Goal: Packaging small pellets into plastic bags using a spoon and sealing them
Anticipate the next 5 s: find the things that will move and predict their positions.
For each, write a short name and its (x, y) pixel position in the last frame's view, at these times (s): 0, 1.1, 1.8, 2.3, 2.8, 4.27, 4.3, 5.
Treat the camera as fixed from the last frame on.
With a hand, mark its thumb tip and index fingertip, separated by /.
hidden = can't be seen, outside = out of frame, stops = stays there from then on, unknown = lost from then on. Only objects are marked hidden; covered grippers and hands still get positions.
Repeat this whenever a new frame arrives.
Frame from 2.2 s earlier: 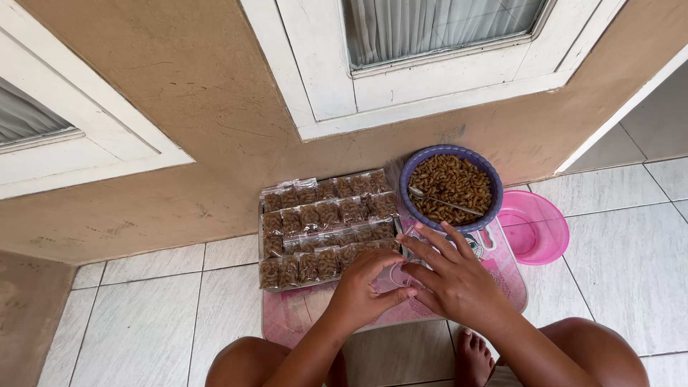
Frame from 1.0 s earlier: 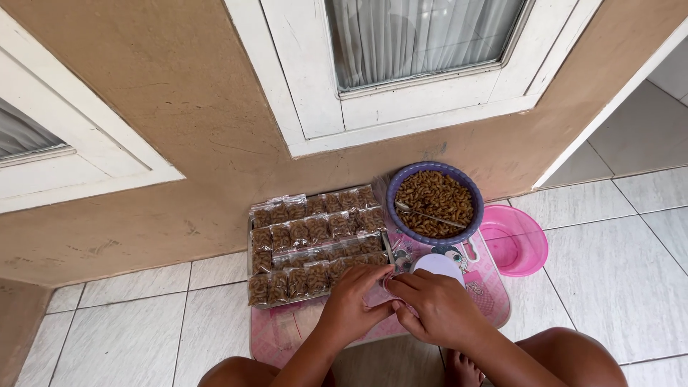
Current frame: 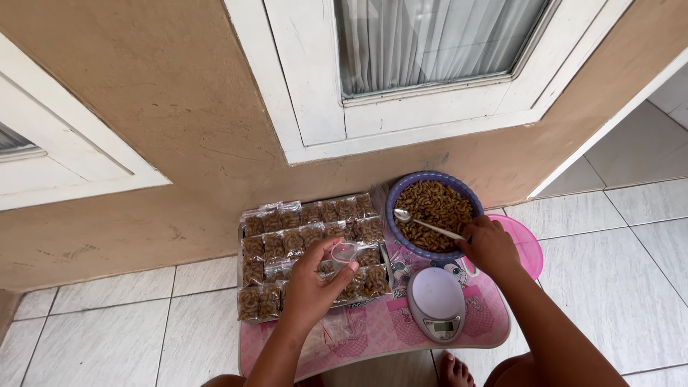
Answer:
small clear zip bag: (340, 257) (343, 262) (347, 263) (348, 263) (362, 263) stops
long metal spoon: (430, 226) (428, 214) (430, 211) (426, 214) (416, 228) (431, 217) (431, 217) (407, 238)
left hand: (354, 269)/(342, 239) (358, 274)/(346, 246) (361, 273)/(351, 246) (363, 274)/(354, 247) (376, 274)/(365, 249) stops
right hand: (462, 243)/(467, 239) (463, 214)/(454, 211) (462, 212)/(453, 209) (464, 213)/(453, 210) (466, 220)/(452, 218) (464, 217)/(452, 214) (464, 217)/(452, 214) (456, 230)/(440, 228)

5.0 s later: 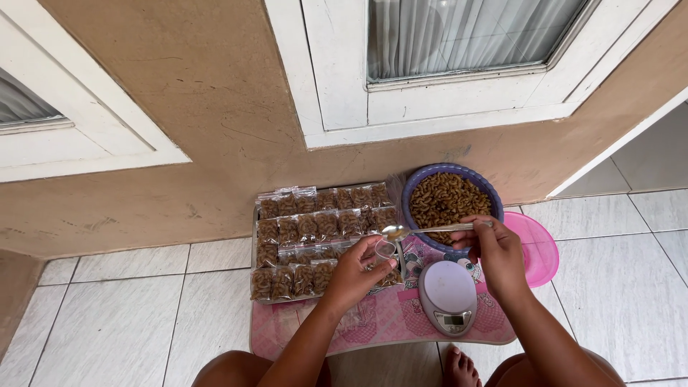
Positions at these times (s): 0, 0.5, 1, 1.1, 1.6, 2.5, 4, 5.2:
long metal spoon: (430, 229) (458, 203) (452, 206) (452, 207) (455, 207) (434, 220) (452, 214) (449, 213)
right hand: (481, 224)/(463, 221) (498, 209)/(482, 203) (481, 211)/(472, 207) (483, 211)/(473, 207) (495, 208)/(482, 204) (480, 230)/(466, 222) (487, 215)/(475, 212) (473, 218)/(469, 213)

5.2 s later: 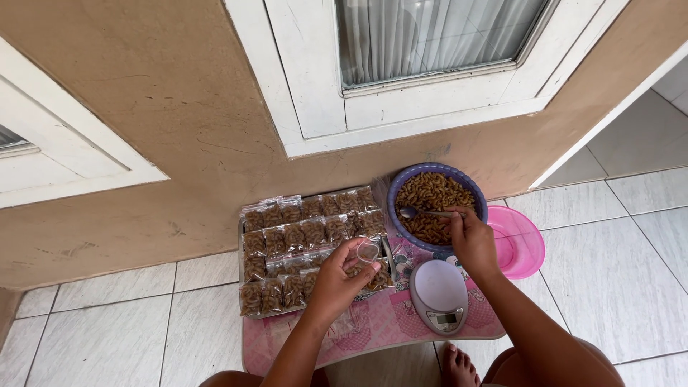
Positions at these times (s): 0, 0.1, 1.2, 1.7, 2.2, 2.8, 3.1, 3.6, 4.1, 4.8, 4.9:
small clear zip bag: (362, 257) (363, 257) (365, 257) (363, 258) (364, 257) (359, 261) (353, 254) (350, 251) (350, 249) (365, 254) (363, 255)
long metal spoon: (432, 213) (430, 212) (434, 213) (438, 213) (419, 226) (442, 202) (439, 213) (436, 210) (435, 208) (416, 230) (407, 237)
left hand: (378, 269)/(369, 241) (379, 270)/(369, 240) (380, 270)/(371, 242) (379, 270)/(370, 241) (378, 270)/(366, 245) (379, 273)/(365, 245) (374, 268)/(359, 237) (370, 263)/(354, 232) (365, 261)/(355, 233) (379, 264)/(368, 238) (378, 264)/(367, 240)
right hand: (456, 216)/(452, 211) (452, 216)/(449, 212) (462, 214)/(454, 212) (473, 211)/(462, 211) (469, 222)/(453, 218) (475, 205)/(461, 201) (459, 212)/(452, 209) (461, 211)/(449, 209) (471, 208)/(459, 207) (465, 226)/(451, 221) (448, 242)/(440, 233)

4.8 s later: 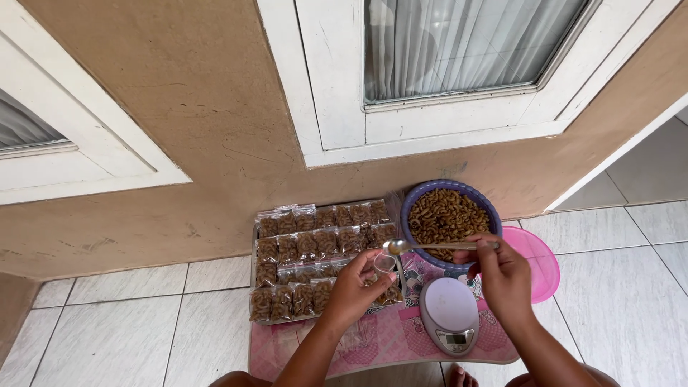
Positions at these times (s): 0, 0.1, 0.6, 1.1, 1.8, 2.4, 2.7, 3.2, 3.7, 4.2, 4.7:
long metal spoon: (432, 246) (423, 253) (452, 223) (448, 225) (446, 228) (445, 230) (447, 229) (446, 229) (427, 245) (447, 226) (450, 228)
right hand: (483, 245)/(469, 240) (466, 260)/(458, 251) (479, 231)/(475, 225) (476, 231)/(470, 229) (476, 231)/(468, 230) (473, 233)/(467, 231) (481, 232)/(473, 230) (492, 230)/(477, 228) (468, 258)/(461, 248) (472, 233)/(467, 229) (484, 232)/(476, 229)

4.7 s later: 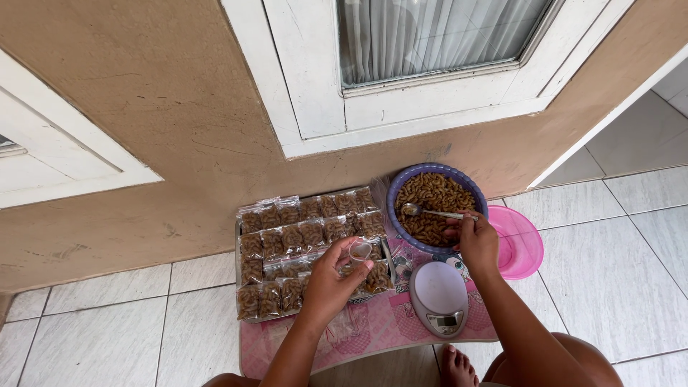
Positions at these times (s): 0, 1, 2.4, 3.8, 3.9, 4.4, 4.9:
long metal spoon: (435, 213) (402, 240) (436, 212) (431, 214) (429, 215) (436, 211) (426, 215)
right hand: (468, 215)/(461, 213) (442, 246)/(430, 239) (474, 216)/(462, 211) (457, 219)/(447, 214) (459, 218)/(448, 215) (472, 215)/(460, 211) (473, 220)/(457, 213)

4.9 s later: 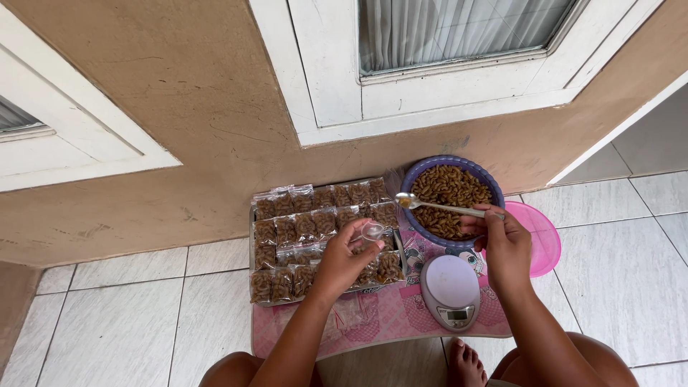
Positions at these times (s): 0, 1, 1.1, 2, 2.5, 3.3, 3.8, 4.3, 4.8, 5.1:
long metal spoon: (443, 207) (455, 206) (452, 209) (455, 210) (450, 207) (455, 199) (448, 208) (449, 208) (452, 207) (430, 224)
right hand: (492, 214)/(476, 206) (485, 212)/(474, 209) (482, 213)/(471, 211) (489, 212)/(476, 209) (495, 211)/(481, 205) (504, 211)/(488, 202) (478, 213)/(465, 210) (486, 213)/(473, 210) (502, 211)/(486, 207) (483, 225)/(466, 220)

